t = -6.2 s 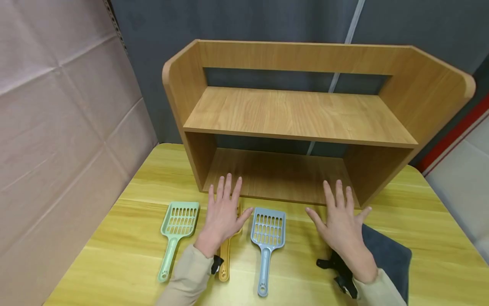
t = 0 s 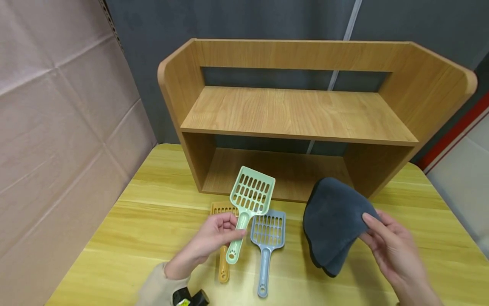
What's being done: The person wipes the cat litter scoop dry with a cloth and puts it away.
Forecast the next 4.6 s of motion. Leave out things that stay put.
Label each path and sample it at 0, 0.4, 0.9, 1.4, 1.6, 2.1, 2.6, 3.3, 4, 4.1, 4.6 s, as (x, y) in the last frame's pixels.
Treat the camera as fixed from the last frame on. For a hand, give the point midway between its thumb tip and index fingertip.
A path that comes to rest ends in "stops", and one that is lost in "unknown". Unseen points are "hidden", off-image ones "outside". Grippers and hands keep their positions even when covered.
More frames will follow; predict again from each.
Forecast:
green litter scoop: (248, 207) (268, 206) (283, 212) (283, 214) (284, 214) (285, 214) (284, 215) (287, 214) (291, 221) (292, 223) (301, 224)
dark gray cloth: hidden (327, 214) (309, 207) (312, 203) (312, 203) (313, 204) (311, 204) (310, 205) (311, 196) (310, 196) (320, 206)
left hand: (242, 236) (261, 237) (280, 244) (284, 246) (285, 247) (286, 246) (285, 245) (283, 243) (286, 247) (286, 247) (290, 251)

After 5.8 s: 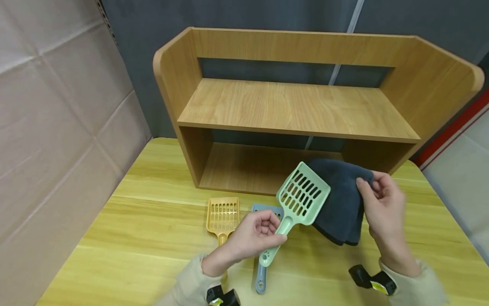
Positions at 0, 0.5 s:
dark gray cloth: (340, 199) (332, 207)
right hand: (360, 179) (353, 190)

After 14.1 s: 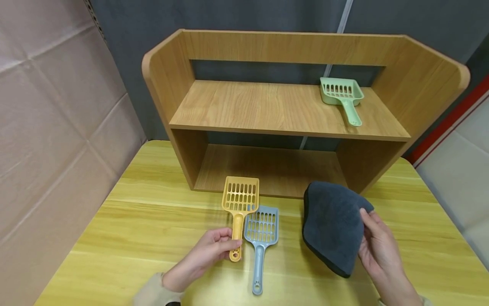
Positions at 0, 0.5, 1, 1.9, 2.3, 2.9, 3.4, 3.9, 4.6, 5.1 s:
yellow litter scoop: (239, 209) (250, 202) (264, 201) (287, 210) (285, 213) (286, 214) (284, 213) (286, 213) (288, 202) (292, 205)
left hand: (241, 247) (250, 240) (260, 242) (278, 253) (279, 255) (278, 256) (277, 255) (277, 256) (279, 247) (280, 252)

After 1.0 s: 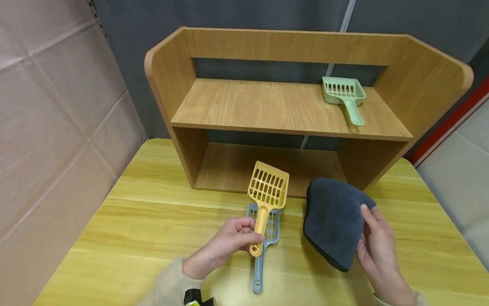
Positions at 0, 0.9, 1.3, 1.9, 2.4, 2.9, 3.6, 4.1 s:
yellow litter scoop: (265, 200) (289, 209) (286, 212) (287, 213) (285, 212) (287, 212) (289, 201) (294, 204)
left hand: (262, 241) (279, 252) (280, 254) (279, 255) (278, 254) (278, 255) (280, 246) (282, 251)

